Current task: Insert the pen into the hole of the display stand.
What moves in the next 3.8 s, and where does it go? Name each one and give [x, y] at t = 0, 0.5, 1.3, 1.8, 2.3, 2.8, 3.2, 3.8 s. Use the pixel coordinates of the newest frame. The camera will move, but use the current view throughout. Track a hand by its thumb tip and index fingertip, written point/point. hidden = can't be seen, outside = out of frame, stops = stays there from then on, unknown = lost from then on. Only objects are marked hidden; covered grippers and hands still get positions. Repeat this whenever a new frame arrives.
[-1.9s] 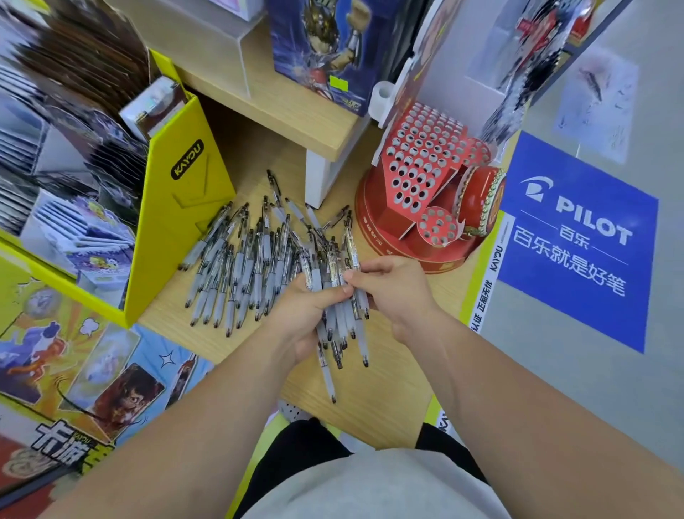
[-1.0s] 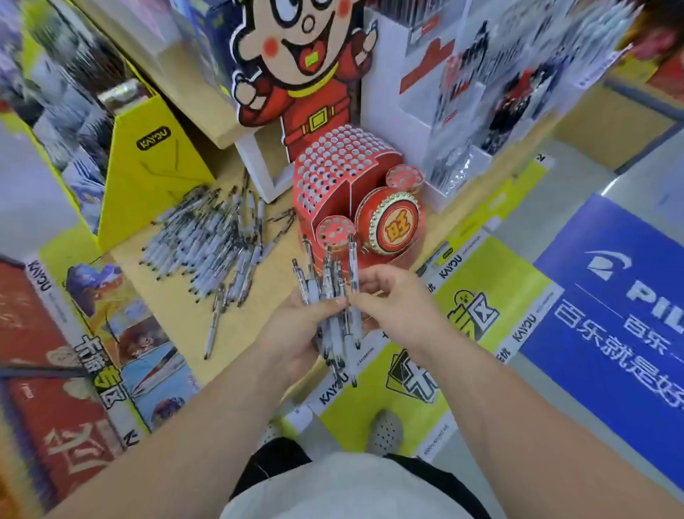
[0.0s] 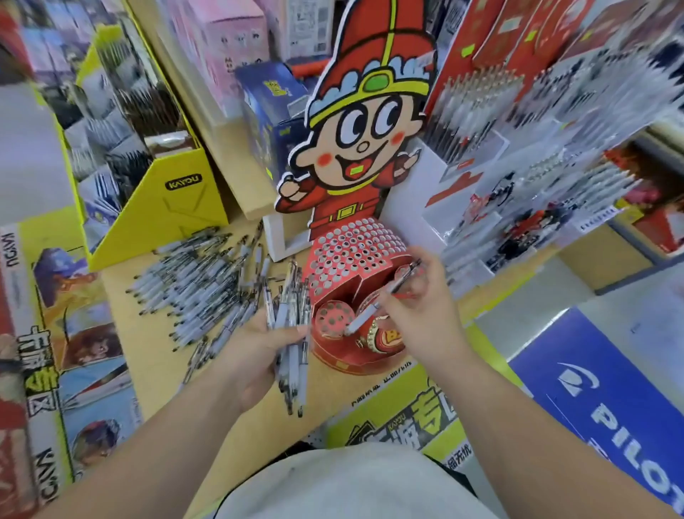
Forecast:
bunch of grey gel pens: [291, 337] [286, 326] [283, 331] [280, 341] [285, 342] [302, 321] [307, 314] [287, 331]
grey gel pen: [382, 297] [347, 271] [337, 289] [332, 291] stops
grey gel pen: hidden hidden hidden hidden hidden [311, 300] [325, 306] [354, 273]
left hand: [309, 329]/[302, 306] [299, 309]/[288, 299] [293, 310]/[285, 304] [293, 321]/[284, 310] [298, 322]/[286, 309] [320, 306]/[308, 283] [326, 303]/[313, 280] [305, 315]/[287, 303]
right hand: [380, 297]/[403, 251] [354, 262]/[352, 242] [335, 289]/[334, 278] [327, 291]/[326, 284] [327, 296]/[325, 287] [308, 280]/[315, 280] [319, 291]/[322, 283] [357, 269]/[362, 257]

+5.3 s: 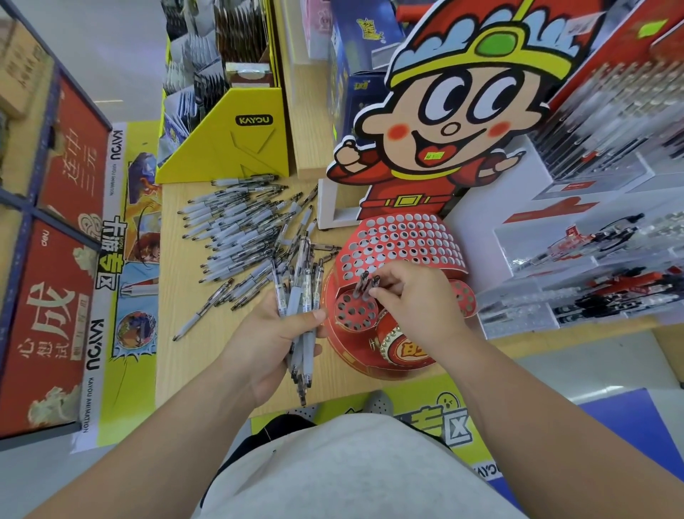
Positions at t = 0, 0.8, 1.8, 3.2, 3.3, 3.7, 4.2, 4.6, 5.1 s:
bunch of grey gel pens: [298, 321] [408, 348] [335, 338] [270, 315] [270, 317] [269, 321] [283, 321] [297, 323] [305, 319]
grey gel pen: hidden [425, 330] [375, 343] [348, 291] [347, 291] [348, 289] hidden hidden hidden
left hand: [325, 314]/[312, 291] [448, 355]/[422, 320] [364, 342]/[353, 315] [293, 313]/[284, 292] [292, 313]/[283, 290] [291, 318]/[280, 294] [302, 326]/[297, 293] [325, 330]/[318, 306] [325, 309]/[325, 295]
right hand: [372, 288]/[372, 277] [419, 306]/[424, 312] [384, 298]/[389, 310] [356, 286]/[352, 270] [352, 287]/[350, 271] [348, 287]/[349, 274] [337, 266]/[338, 267] [331, 290]/[330, 293] [350, 282]/[349, 282]

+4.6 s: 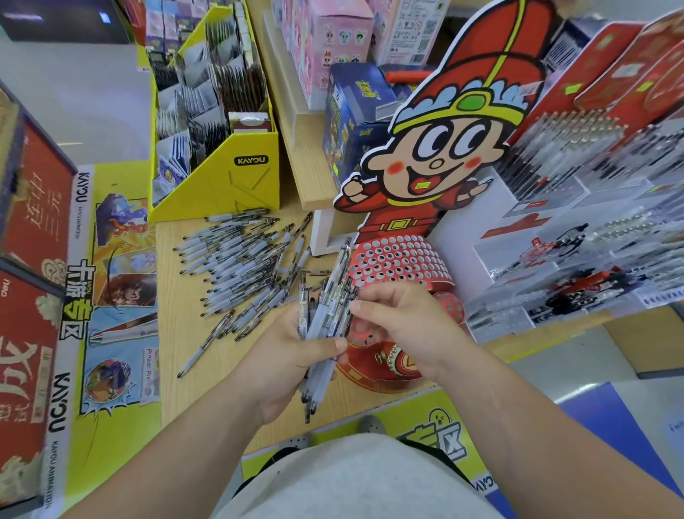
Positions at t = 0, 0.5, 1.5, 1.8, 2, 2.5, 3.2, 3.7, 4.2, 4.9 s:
bunch of grey gel pens: [324, 337] [326, 335] [307, 346] [303, 347] [301, 347] [311, 348] [308, 343] [279, 341] [277, 354] [276, 362]
grey gel pen: [342, 326] [352, 325] [390, 302] [382, 312] [379, 310] [375, 307] hidden hidden hidden hidden
grey gel pen: hidden hidden hidden hidden hidden hidden [337, 329] [380, 296] [359, 315] [351, 317]
left hand: [349, 341]/[343, 319] [345, 323]/[340, 312] [325, 337]/[319, 326] [322, 335]/[315, 324] [320, 336]/[312, 326] [335, 343]/[329, 330] [331, 334]/[325, 322] [304, 335]/[282, 316] [301, 344]/[288, 342] [299, 348]/[288, 343]
right hand: [349, 305]/[349, 308] [365, 297]/[365, 297] [394, 296]/[398, 291] [386, 310]/[386, 303] [383, 308]/[385, 301] [381, 301]/[390, 277] [347, 304]/[344, 303] [400, 281]/[397, 274] [363, 311]/[361, 303] [351, 314]/[357, 306]

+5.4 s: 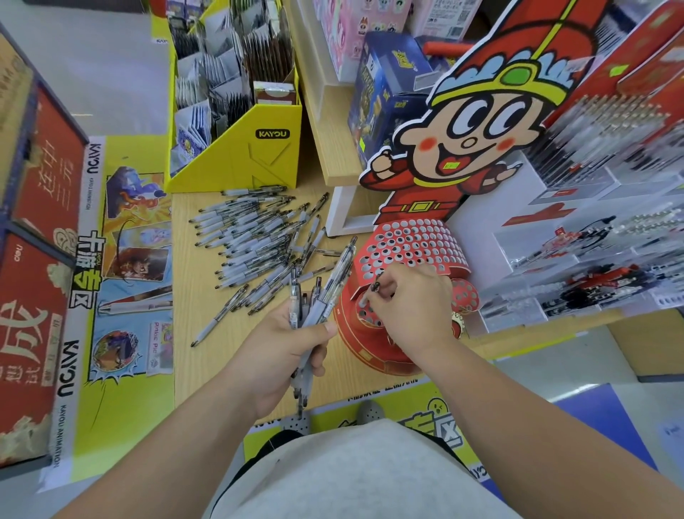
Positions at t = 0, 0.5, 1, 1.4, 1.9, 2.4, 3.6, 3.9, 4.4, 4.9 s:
bunch of grey gel pens: [308, 332] [311, 336] [338, 329] [337, 327] [314, 331] [310, 329] [344, 329] [331, 338] [306, 341] [297, 341]
grey gel pen: hidden [338, 308] [368, 311] [378, 305] [412, 285] [394, 296] hidden hidden hidden hidden
left hand: [337, 327]/[330, 317] [333, 303]/[325, 326] [366, 304]/[359, 314] [364, 306]/[363, 301] [335, 303]/[330, 308] [333, 304]/[331, 305] [384, 312]/[372, 335] [356, 299]/[374, 308] [317, 308]/[331, 304] [311, 306]/[325, 305]
right hand: [368, 294]/[378, 292] [379, 262]/[383, 269] [386, 276]/[389, 283] [398, 274]/[400, 277] [422, 275]/[425, 267] [401, 294]/[400, 277] [418, 261]/[402, 254] [430, 264]/[419, 265] [415, 273]/[417, 262] [396, 285]/[393, 272]

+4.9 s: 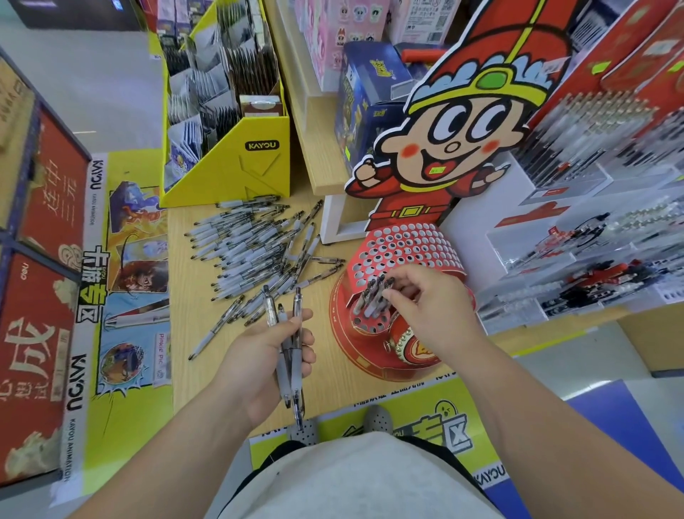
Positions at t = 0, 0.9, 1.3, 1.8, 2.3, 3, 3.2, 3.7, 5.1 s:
bunch of grey gel pens: [289, 353] [294, 349] [307, 357] [343, 355] [337, 371] [326, 377] [323, 376] [322, 381] hidden
grey gel pen: hidden hidden hidden [374, 327] [432, 302] [425, 301] [412, 307] [394, 305] hidden
left hand: [302, 317]/[316, 316] [309, 314]/[324, 312] [327, 314]/[342, 312] [386, 327]/[382, 333] [339, 324]/[358, 336] [322, 328]/[339, 332] [324, 331]/[337, 330] [323, 346]/[330, 337] [383, 319]/[407, 324]
right hand: [387, 292]/[383, 280] [375, 302]/[378, 291] [374, 300]/[375, 286] [388, 296]/[387, 306] [466, 280]/[458, 276] [429, 291]/[430, 286] [418, 299]/[418, 295] [392, 310]/[397, 303] [462, 284]/[476, 286]

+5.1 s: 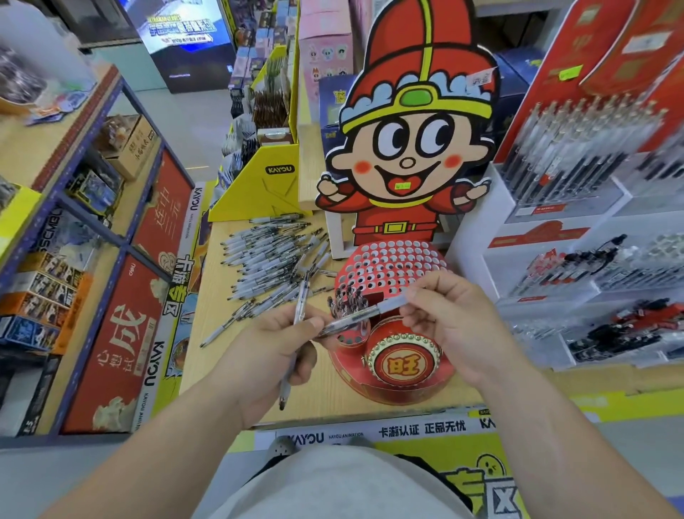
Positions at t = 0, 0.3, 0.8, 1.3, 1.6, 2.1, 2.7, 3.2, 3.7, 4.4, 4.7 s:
grey gel pen: [363, 315] [360, 339] [386, 332] [366, 321] [359, 322] [357, 322] [356, 324] hidden hidden hidden hidden
grey gel pen: [294, 342] [300, 339] [295, 349] [279, 363] [279, 364] [276, 366] [276, 374] [331, 330] [356, 323] [343, 326] [344, 328]
left hand: [317, 320]/[331, 326] [328, 322]/[334, 334] [302, 310]/[325, 326] [281, 340]/[302, 347] [281, 341]/[301, 347] [279, 337]/[299, 345] [279, 347]/[304, 353] [334, 331]/[331, 335] [314, 323]/[317, 317] [333, 330]/[335, 323] [332, 329]/[335, 321]
right hand: [402, 296]/[406, 297] [360, 333]/[360, 324] [373, 308]/[366, 295] [367, 325]/[365, 312] [359, 323]/[356, 312] [358, 319]/[359, 303] [354, 333]/[355, 315] [347, 308]/[344, 307] [373, 312]/[368, 303] [346, 316]/[346, 306] [351, 324]/[350, 312]

